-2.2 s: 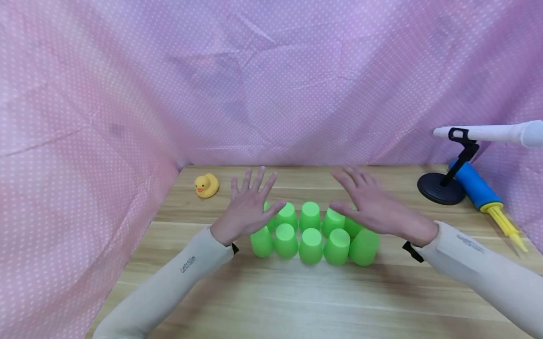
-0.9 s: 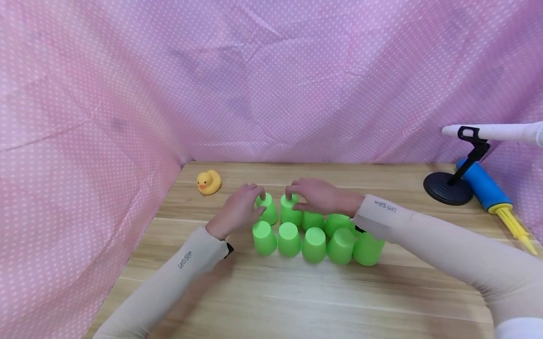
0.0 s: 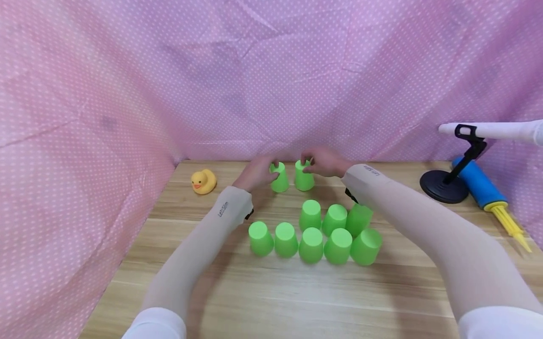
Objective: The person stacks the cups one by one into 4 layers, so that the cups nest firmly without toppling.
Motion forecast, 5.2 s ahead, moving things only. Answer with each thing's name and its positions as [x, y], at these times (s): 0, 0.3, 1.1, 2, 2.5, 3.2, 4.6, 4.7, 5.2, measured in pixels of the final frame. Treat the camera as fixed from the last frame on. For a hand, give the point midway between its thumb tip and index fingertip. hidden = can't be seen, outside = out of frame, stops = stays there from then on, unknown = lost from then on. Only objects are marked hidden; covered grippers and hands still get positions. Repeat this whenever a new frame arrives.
green plastic cup: [311, 214] [311, 214] [311, 214] [311, 214] [314, 216] [309, 192] [322, 180] stops
green plastic cup: [334, 218] [334, 218] [334, 218] [334, 218] [337, 218] [342, 201] [345, 180] stops
left hand: [276, 171] [278, 171] [282, 171] [307, 213] [310, 216] [307, 188] [321, 173] [321, 173] [314, 165]
right hand: [302, 168] [300, 170] [312, 164] [342, 216] [340, 222] [348, 198] [347, 174] [346, 173] [352, 173]

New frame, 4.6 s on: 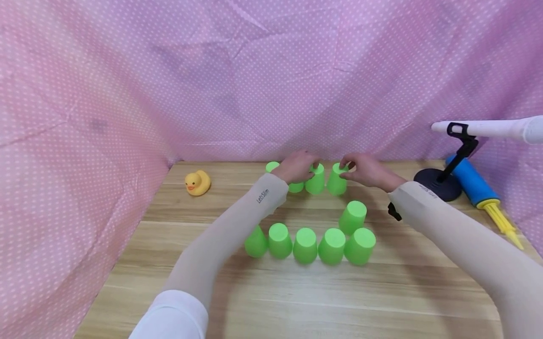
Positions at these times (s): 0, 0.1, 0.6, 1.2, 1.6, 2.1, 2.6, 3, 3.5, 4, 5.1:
green plastic cup: [352, 217] [352, 217] [352, 217] [352, 217] [352, 218] [351, 219] [351, 219] [347, 206] [335, 168] [330, 157] [326, 157]
green plastic cup: [256, 242] [256, 242] [256, 242] [256, 242] [254, 242] [252, 242] [252, 243] [247, 224] [257, 175] [275, 158] [280, 156]
left hand: [315, 173] [315, 173] [307, 165] [264, 200] [243, 232] [244, 242] [246, 242] [242, 221] [254, 172] [275, 151] [279, 147]
right hand: [341, 173] [339, 173] [345, 173] [359, 207] [361, 217] [359, 219] [358, 218] [357, 203] [344, 165] [336, 150] [329, 150]

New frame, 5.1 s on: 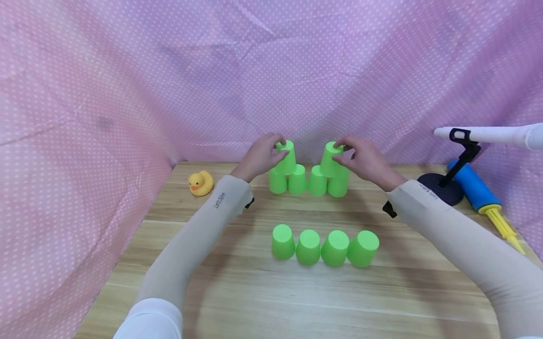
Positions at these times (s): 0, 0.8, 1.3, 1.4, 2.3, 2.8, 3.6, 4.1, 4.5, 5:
green plastic cup: [286, 157] [298, 162] stops
green plastic cup: [283, 242] [283, 242] [284, 243] [284, 243] [284, 243] [284, 214] [307, 152] [310, 156] stops
green plastic cup: [308, 247] [308, 247] [308, 247] [308, 247] [309, 248] [315, 223] [349, 135] [345, 125] [337, 127] [329, 130]
left hand: [284, 149] [278, 198] [280, 242] [280, 244] [280, 244] [279, 213] [305, 145] [310, 148] [310, 148] [308, 143]
right hand: [334, 152] [345, 204] [336, 252] [334, 252] [311, 251] [320, 223] [360, 129] [354, 116] [343, 117] [329, 119]

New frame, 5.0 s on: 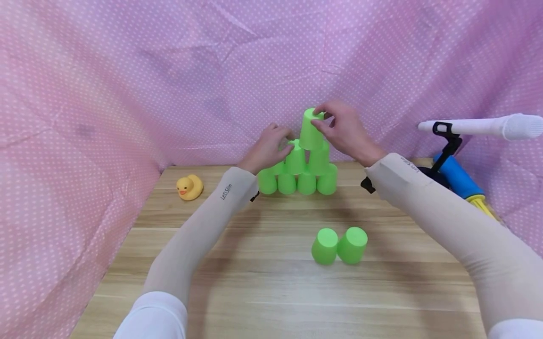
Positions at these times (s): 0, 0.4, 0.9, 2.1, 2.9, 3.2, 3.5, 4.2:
green plastic cup: [325, 246] [325, 246] [325, 246] [325, 249] [324, 249] [303, 228] [282, 181] [276, 129]
green plastic cup: [352, 245] [352, 245] [352, 245] [346, 254] [350, 256] [344, 247] [333, 217] [310, 100]
left hand: [293, 142] [293, 143] [289, 140] [326, 252] [323, 249] [300, 228] [276, 176] [272, 117]
right hand: [312, 118] [310, 117] [315, 120] [354, 244] [355, 249] [351, 237] [341, 204] [310, 84]

